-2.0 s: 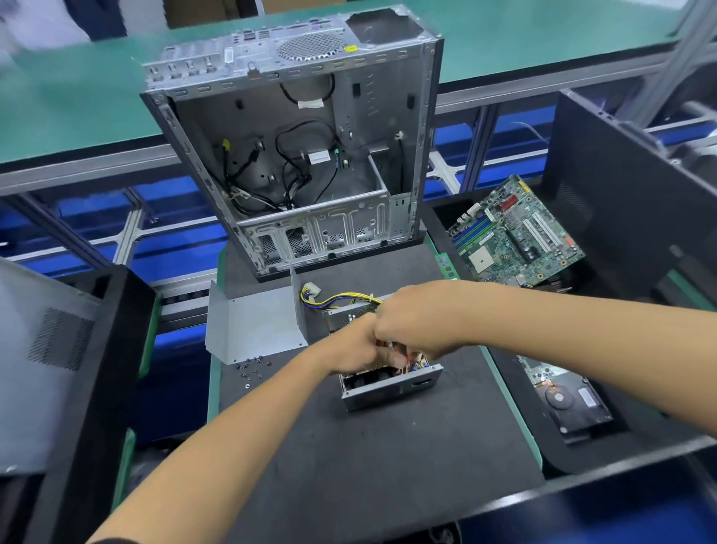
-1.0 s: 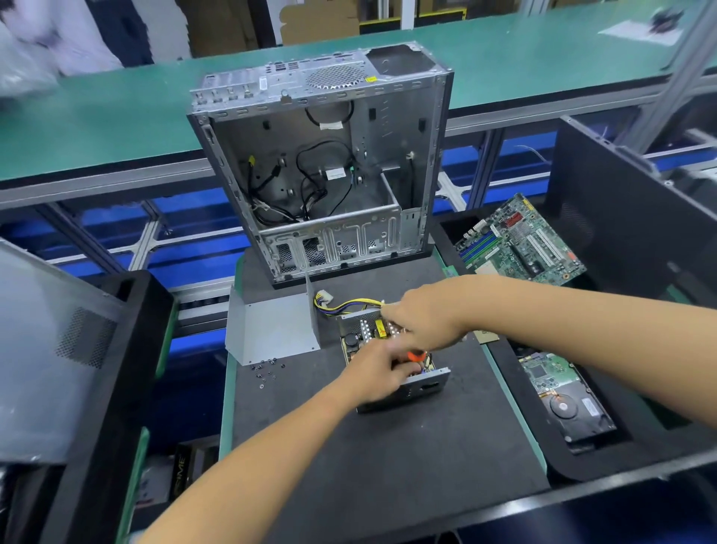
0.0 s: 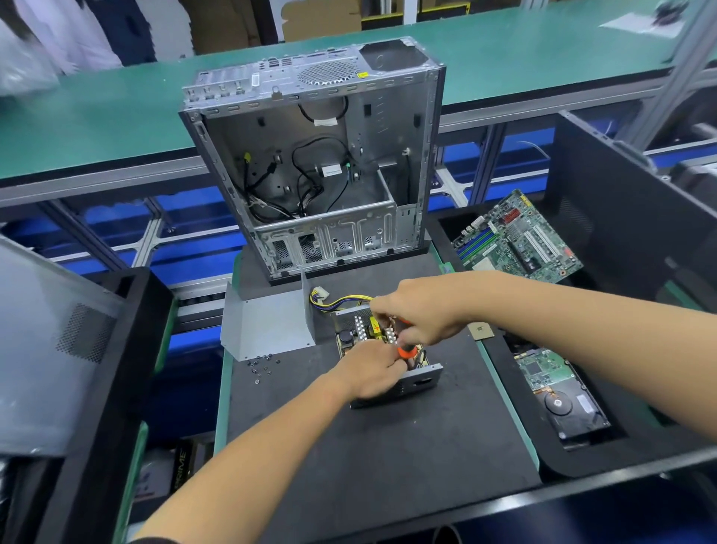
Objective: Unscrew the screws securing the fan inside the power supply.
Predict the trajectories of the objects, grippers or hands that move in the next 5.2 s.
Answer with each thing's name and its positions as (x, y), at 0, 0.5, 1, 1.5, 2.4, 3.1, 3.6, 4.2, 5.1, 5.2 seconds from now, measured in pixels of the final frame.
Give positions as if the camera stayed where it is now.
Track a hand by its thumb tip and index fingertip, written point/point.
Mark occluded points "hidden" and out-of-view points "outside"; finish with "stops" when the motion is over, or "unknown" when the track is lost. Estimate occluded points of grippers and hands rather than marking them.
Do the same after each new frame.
right hand: (400, 340)/(390, 326) (389, 328)/(407, 330) (397, 318)/(408, 315) (385, 333)/(402, 325) (396, 333)/(386, 326) (411, 341)/(384, 339) (410, 338)/(394, 332) (414, 335)/(388, 329) (408, 330)/(390, 324) (412, 337)/(389, 331)

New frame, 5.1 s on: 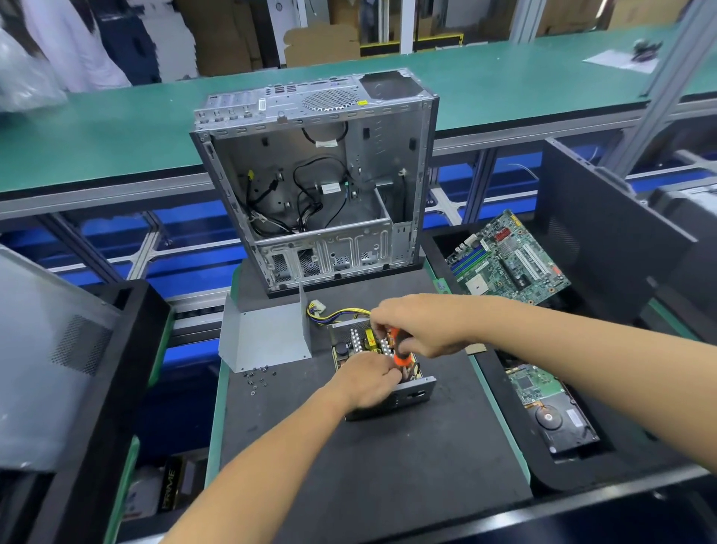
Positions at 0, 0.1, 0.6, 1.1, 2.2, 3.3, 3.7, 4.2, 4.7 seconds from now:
orange and black screwdriver: (401, 353) (400, 352) (401, 355) (394, 353) (404, 358) (431, 313) (419, 332) (415, 356) (414, 362)
left hand: (394, 367)/(394, 378) (394, 367)/(394, 378) (398, 365)/(398, 379) (395, 367)/(393, 379) (394, 367)/(392, 379) (399, 368)/(391, 382) (400, 372)/(402, 377) (391, 372)/(398, 368) (381, 376)/(389, 373)
right hand: (404, 343)/(386, 336) (407, 349)/(385, 344) (408, 349)/(381, 341) (397, 352)/(375, 337) (383, 335)/(393, 328) (431, 281)/(441, 289) (404, 311)/(415, 309) (405, 344)/(413, 336) (410, 353)/(411, 354)

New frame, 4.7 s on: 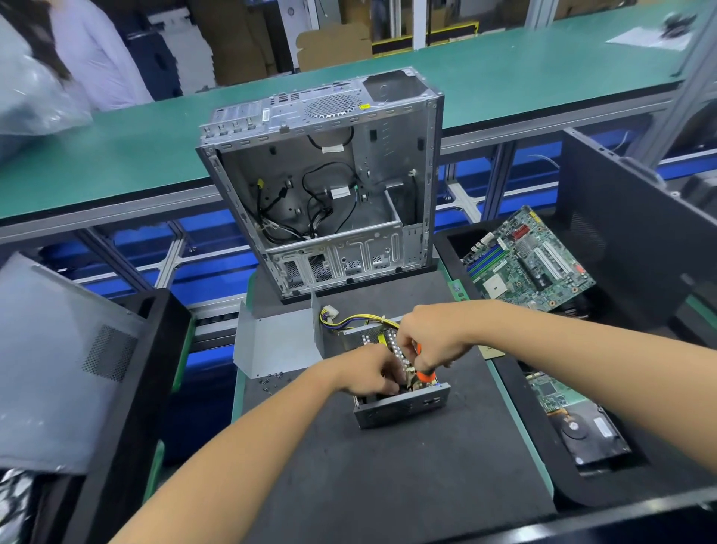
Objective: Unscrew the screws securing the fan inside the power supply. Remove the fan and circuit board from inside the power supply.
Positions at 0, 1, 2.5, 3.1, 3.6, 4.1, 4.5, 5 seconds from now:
orange and black screwdriver: (426, 371) (445, 370) (450, 385) stops
small black cooling fan: hidden (381, 323) (385, 338) (387, 374) (382, 373) (377, 373) (376, 382) (372, 394)
left hand: (393, 384)/(402, 381) (404, 326)/(395, 314) (408, 314)/(397, 306) (415, 348)/(409, 350) (402, 344)/(386, 342) (404, 357)/(389, 353) (399, 358)/(399, 349) (408, 371)/(401, 353)
right hand: (420, 362)/(422, 363) (449, 363)/(462, 355) (441, 370)/(439, 342) (427, 376)/(437, 369) (436, 369)/(445, 374) (434, 371)/(442, 372) (436, 366)/(440, 371) (432, 373)/(437, 371)

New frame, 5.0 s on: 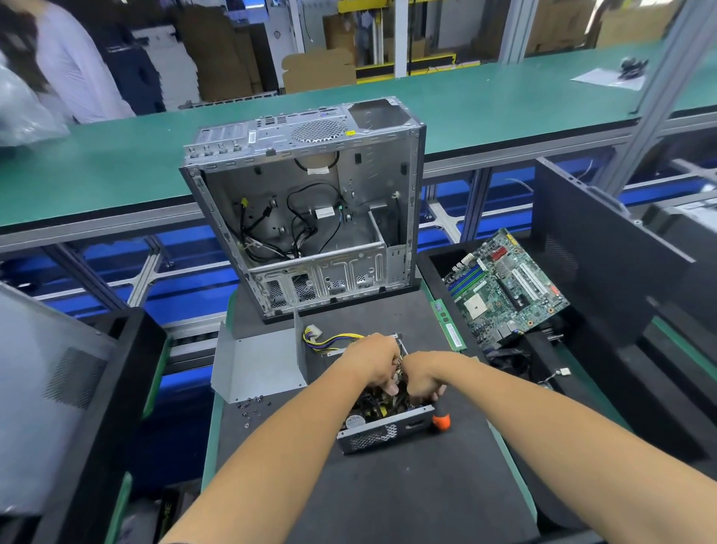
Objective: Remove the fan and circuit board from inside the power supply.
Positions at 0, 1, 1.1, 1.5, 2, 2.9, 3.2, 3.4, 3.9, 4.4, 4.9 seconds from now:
small black cooling fan: (356, 418) (347, 414) (345, 416) (330, 417) (327, 411) (251, 354) (246, 324) (242, 326) (268, 331) (271, 351) (272, 357)
left hand: (392, 394)/(385, 374) (384, 371)/(384, 368) (379, 366)/(374, 362) (352, 397)/(344, 391) (316, 430)/(322, 409) (252, 328)/(249, 311) (254, 354)/(244, 289) (245, 352)/(239, 294) (259, 350)/(258, 305) (262, 367)/(260, 325) (267, 377)/(261, 340)
right hand: (417, 395)/(421, 392) (399, 378)/(406, 381) (392, 375)/(398, 377) (374, 378)/(382, 379) (348, 378)/(351, 382) (258, 339)/(275, 343) (254, 319)/(260, 327) (251, 326)/(258, 328) (279, 343)/(275, 336) (286, 359)/(285, 352) (296, 365)/(296, 363)

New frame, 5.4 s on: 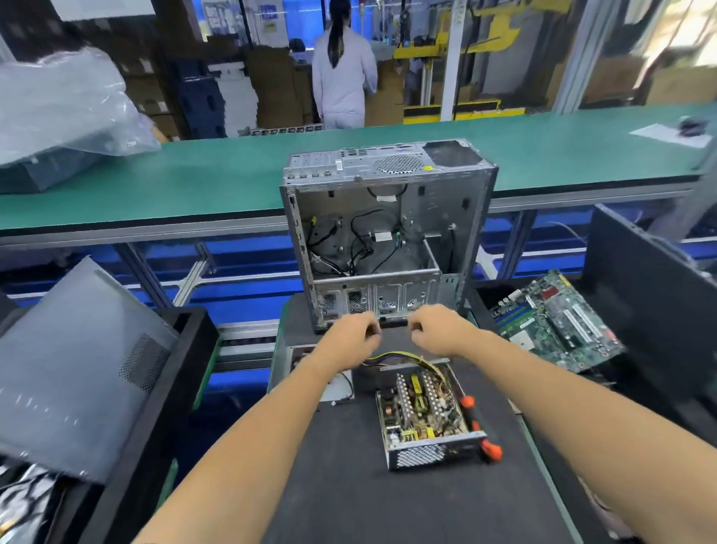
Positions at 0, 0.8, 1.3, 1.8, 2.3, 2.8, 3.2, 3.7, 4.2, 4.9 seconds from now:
left hand: (377, 335)/(377, 334) (431, 425)/(437, 420) (417, 391)/(435, 391) (423, 385)/(427, 388) (427, 389)/(430, 393) (421, 380)/(426, 387) (422, 377)/(426, 383) (422, 378)/(427, 385) (420, 377)/(426, 384) (419, 369)/(428, 377)
right hand: (417, 330)/(414, 339) (461, 429)/(471, 425) (459, 423)/(473, 420) (451, 354)/(446, 359) (440, 357)/(444, 363) (441, 356)/(449, 365) (443, 358)/(445, 363) (473, 417)/(475, 424) (477, 428)/(470, 423) (483, 406)/(470, 407)

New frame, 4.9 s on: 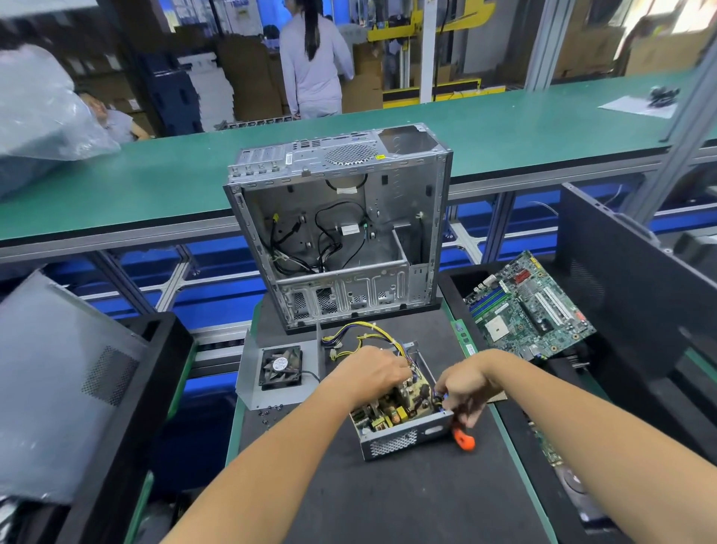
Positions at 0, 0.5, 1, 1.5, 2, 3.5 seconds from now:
power supply circuit board with wires: (394, 397) (395, 398) (394, 397) (392, 397) (395, 398) (386, 353)
left hand: (385, 366)/(395, 374) (374, 360)/(389, 371) (378, 360)/(390, 372) (377, 358)/(388, 368) (379, 360)/(392, 371) (364, 316)/(383, 326)
right hand: (452, 399)/(439, 400) (439, 389)/(447, 396) (446, 408)/(447, 408) (444, 402)/(447, 401) (451, 398)/(455, 401) (431, 341)/(412, 329)

